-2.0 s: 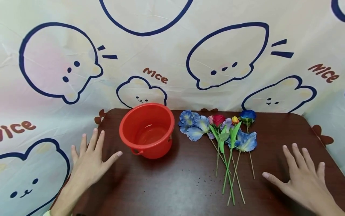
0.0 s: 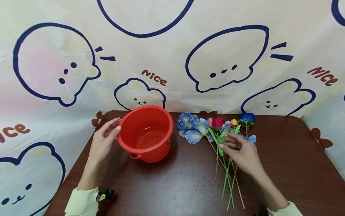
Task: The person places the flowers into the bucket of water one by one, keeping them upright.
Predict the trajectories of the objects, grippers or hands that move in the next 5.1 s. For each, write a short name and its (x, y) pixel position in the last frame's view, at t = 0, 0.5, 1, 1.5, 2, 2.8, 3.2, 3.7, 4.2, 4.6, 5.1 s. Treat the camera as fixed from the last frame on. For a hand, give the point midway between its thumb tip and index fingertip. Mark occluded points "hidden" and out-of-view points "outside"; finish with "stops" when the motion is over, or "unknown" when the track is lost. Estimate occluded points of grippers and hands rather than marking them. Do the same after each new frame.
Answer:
red rose: (218, 145) (218, 145) (218, 145) (217, 145) (213, 144) (222, 133) (221, 131) (210, 123) (199, 112) (189, 102) (169, 91)
right hand: (220, 138) (217, 140) (218, 141) (213, 142) (209, 142) (219, 132) (218, 132) (205, 125) (194, 114) (184, 105) (165, 95)

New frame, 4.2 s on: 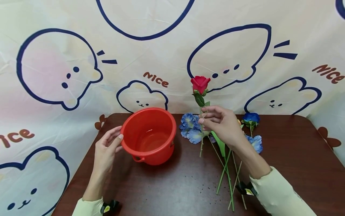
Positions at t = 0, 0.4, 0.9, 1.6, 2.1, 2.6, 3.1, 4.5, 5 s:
red rose: (202, 113) (191, 103) (171, 93) (154, 103) (146, 112) (142, 117) (142, 120) (144, 122) (144, 122)
right hand: (197, 115) (187, 107) (167, 97) (149, 104) (142, 113) (137, 117) (138, 122) (163, 107) (185, 107)

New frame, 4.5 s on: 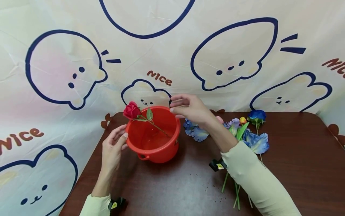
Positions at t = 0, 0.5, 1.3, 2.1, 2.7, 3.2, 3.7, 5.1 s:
right hand: (167, 105) (189, 105) (215, 118) (223, 127) (231, 131) (229, 132) (241, 136) (235, 144)

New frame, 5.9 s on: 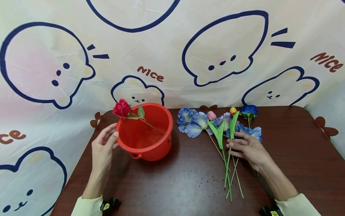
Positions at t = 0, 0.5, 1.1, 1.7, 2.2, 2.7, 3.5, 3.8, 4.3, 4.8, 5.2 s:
yellow-orange tulip: (231, 145) (232, 136) (231, 130) (215, 118) (200, 104) (177, 92) (149, 81) (145, 89) (142, 101) (138, 108) (137, 112)
right hand: (229, 137) (231, 133) (228, 127) (211, 116) (196, 105) (173, 94) (145, 83) (141, 91) (138, 105) (135, 111) (135, 116)

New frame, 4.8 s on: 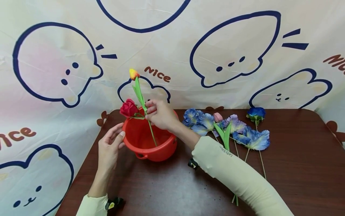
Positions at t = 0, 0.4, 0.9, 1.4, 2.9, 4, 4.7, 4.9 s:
right hand: (141, 111) (141, 116) (143, 121) (145, 113) (217, 110) (230, 127) (228, 134) (226, 136)

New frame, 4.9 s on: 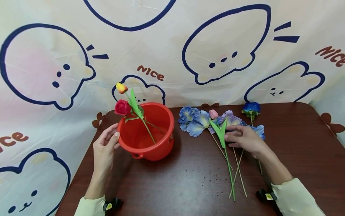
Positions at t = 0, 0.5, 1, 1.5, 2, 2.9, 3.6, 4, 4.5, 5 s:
pink tulip: (224, 148) (222, 148) (225, 146) (223, 145) (223, 141) (219, 136) (195, 118) (176, 106) (164, 97) (155, 90)
right hand: (222, 132) (219, 136) (220, 132) (219, 131) (219, 129) (216, 125) (191, 105) (170, 93) (158, 83) (151, 76)

